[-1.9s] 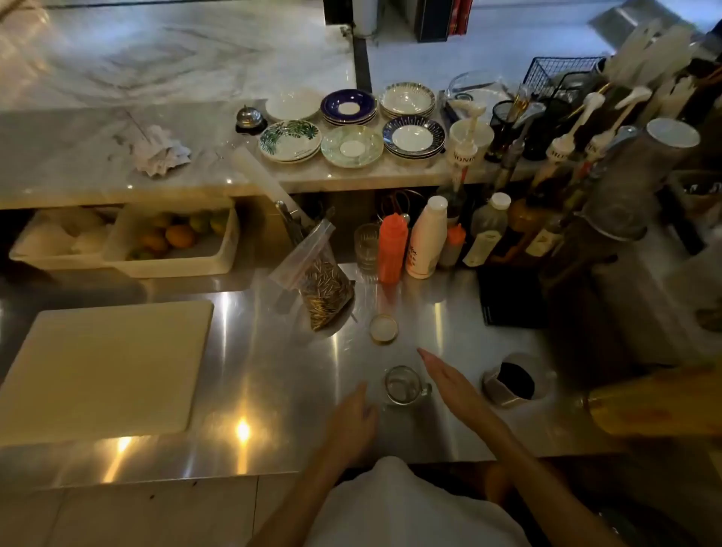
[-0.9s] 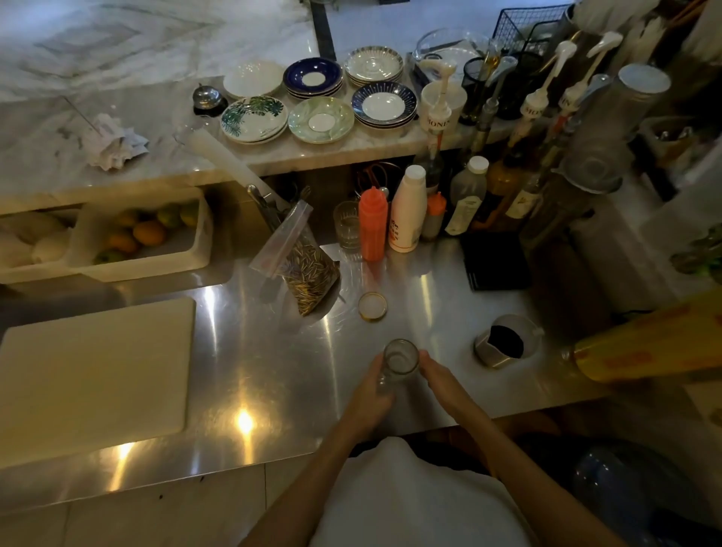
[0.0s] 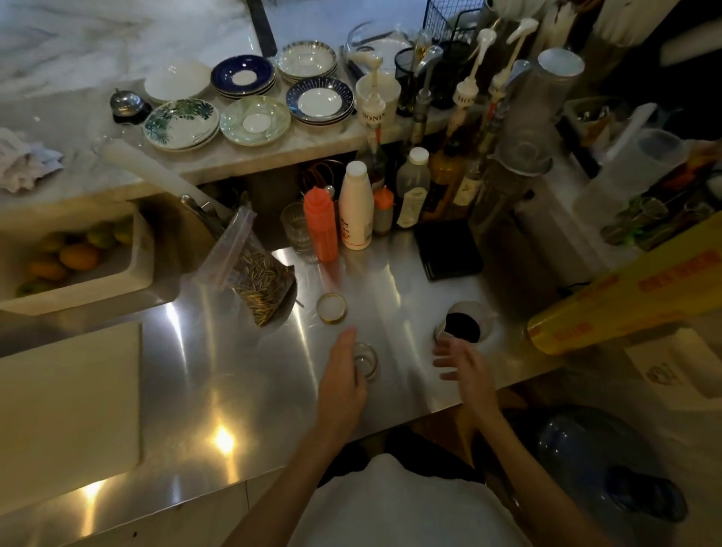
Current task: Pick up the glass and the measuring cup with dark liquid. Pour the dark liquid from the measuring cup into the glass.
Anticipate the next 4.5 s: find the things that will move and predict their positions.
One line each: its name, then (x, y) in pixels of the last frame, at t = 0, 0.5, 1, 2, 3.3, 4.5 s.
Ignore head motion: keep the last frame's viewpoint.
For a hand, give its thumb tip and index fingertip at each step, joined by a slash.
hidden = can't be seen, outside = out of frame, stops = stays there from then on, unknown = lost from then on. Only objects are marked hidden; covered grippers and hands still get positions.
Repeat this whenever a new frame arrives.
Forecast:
glass jar with handle: (364, 360) (364, 360) (364, 360) (380, 305) (395, 13) (432, 34)
clear plastic measuring cup: (464, 325) (469, 322) (446, 305) (453, 254) outside outside
left hand: (358, 364)/(352, 326) (482, 351)/(456, 297) (453, 330)/(436, 272) (396, 331)/(372, 292) (422, 53)/outside (463, 43)/outside
right hand: (454, 345)/(438, 343) (494, 313)/(478, 320) (437, 338)/(444, 276) (441, 284)/(451, 231) outside outside

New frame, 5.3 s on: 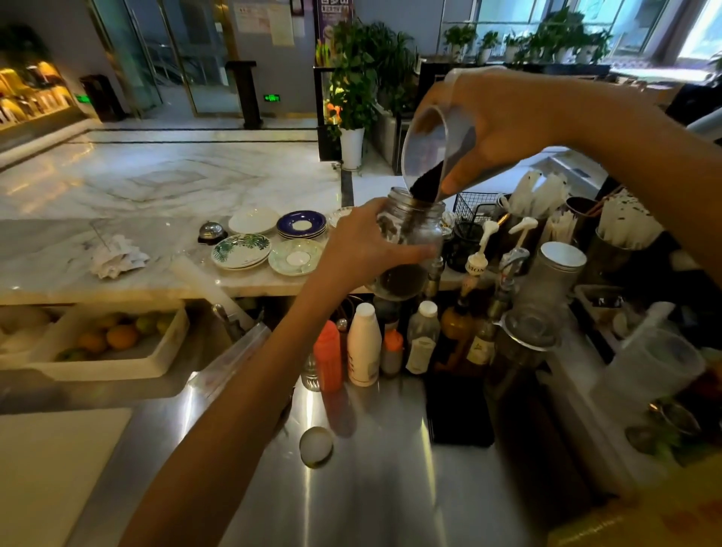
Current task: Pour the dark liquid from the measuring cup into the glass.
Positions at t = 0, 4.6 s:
glass jar with handle: (406, 242) (350, 186)
clear plastic measuring cup: (438, 149) (370, 87)
left hand: (435, 249)/(407, 211) (376, 192)/(359, 143)
right hand: (433, 196)/(415, 141) (397, 122)/(400, 76)

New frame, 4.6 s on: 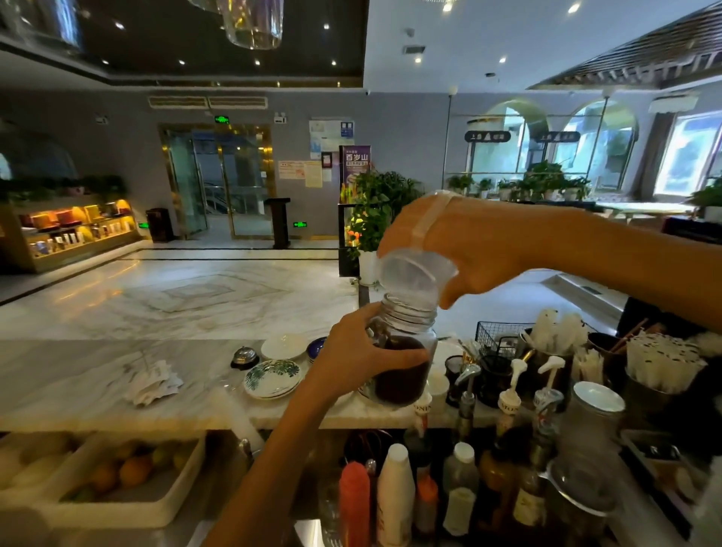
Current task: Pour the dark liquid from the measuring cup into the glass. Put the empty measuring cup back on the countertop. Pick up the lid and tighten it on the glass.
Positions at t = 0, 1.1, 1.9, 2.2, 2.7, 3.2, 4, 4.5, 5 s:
glass jar with handle: (400, 352) outside outside stops
clear plastic measuring cup: (415, 274) outside outside outside outside outside outside stops
left hand: (422, 356)/(404, 310) outside outside outside outside outside outside outside outside
right hand: (438, 301)/(438, 266) outside outside outside outside outside outside outside outside

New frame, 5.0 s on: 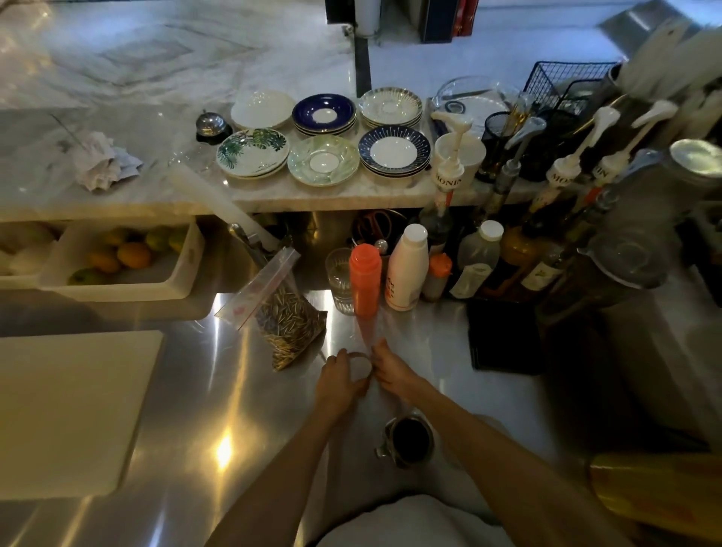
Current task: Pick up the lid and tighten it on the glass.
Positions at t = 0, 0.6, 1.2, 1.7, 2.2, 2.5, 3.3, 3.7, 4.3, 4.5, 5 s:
glass jar with handle: (408, 440) (408, 440) (410, 441) (395, 426) (400, 424) (406, 414) (395, 415) stops
gold metal jar lid: (358, 367) (411, 389) (450, 405) (428, 386) (430, 391) (433, 384) (411, 407) (405, 408) (404, 403) stops
left hand: (371, 377)/(348, 352) (427, 374)/(417, 406) (441, 486)/(408, 422) (418, 447)/(402, 409) (425, 440)/(412, 406) (428, 437)/(414, 400) (426, 434)/(406, 384) (424, 432)/(408, 388) (425, 432)/(412, 387) stops
right hand: (376, 336)/(363, 355) (406, 404)/(406, 351) (449, 400)/(442, 386) (432, 372)/(426, 376) (429, 383)/(424, 371) (422, 401)/(423, 357) (409, 430)/(398, 379) (406, 429)/(395, 381) (394, 424)/(408, 381) (399, 428)/(401, 380) (396, 420)/(411, 380)

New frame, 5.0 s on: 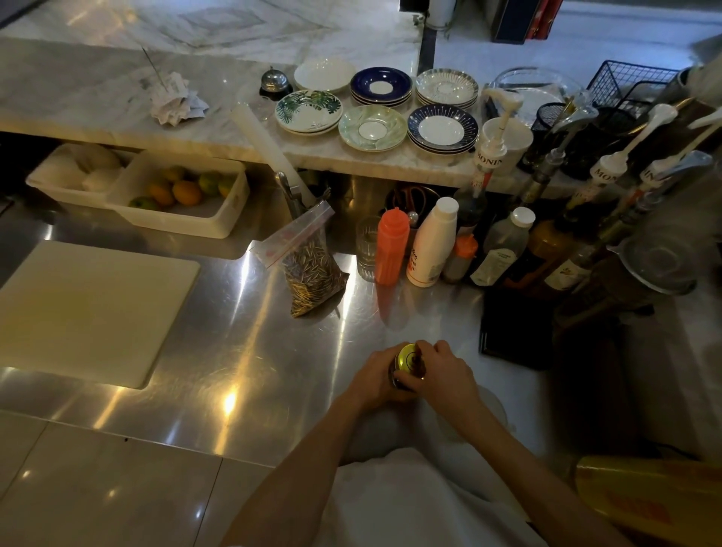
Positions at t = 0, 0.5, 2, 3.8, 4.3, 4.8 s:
gold metal jar lid: (410, 360) (409, 362) (410, 365) (401, 339) (396, 350) (398, 342)
left hand: (423, 390)/(419, 349) (425, 390)/(418, 356) (423, 390)/(419, 352) (406, 351)/(395, 329) (404, 368)/(395, 336) (402, 353)/(395, 345)
right hand: (396, 372)/(417, 342) (396, 373)/(418, 344) (398, 380)/(414, 345) (394, 333)/(403, 328) (390, 355)/(388, 335) (393, 334)/(400, 329)

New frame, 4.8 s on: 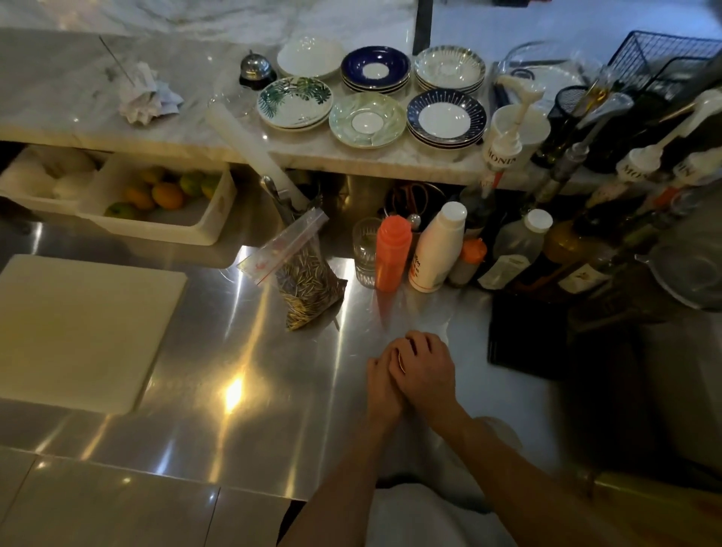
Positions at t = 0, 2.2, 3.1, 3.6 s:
glass jar with handle: hidden hidden (405, 395) (384, 336)
clear plastic measuring cup: (496, 440) (496, 440) (496, 440) (461, 362)
gold metal jar lid: (402, 361) (404, 373) (401, 383) (381, 322)
left hand: (407, 370)/(398, 360) (404, 377)/(402, 360) (403, 405)/(408, 357) (390, 357)/(382, 302)
right hand: (396, 352)/(404, 346) (392, 377)/(410, 358) (466, 480)/(477, 411) (439, 363)/(453, 314)

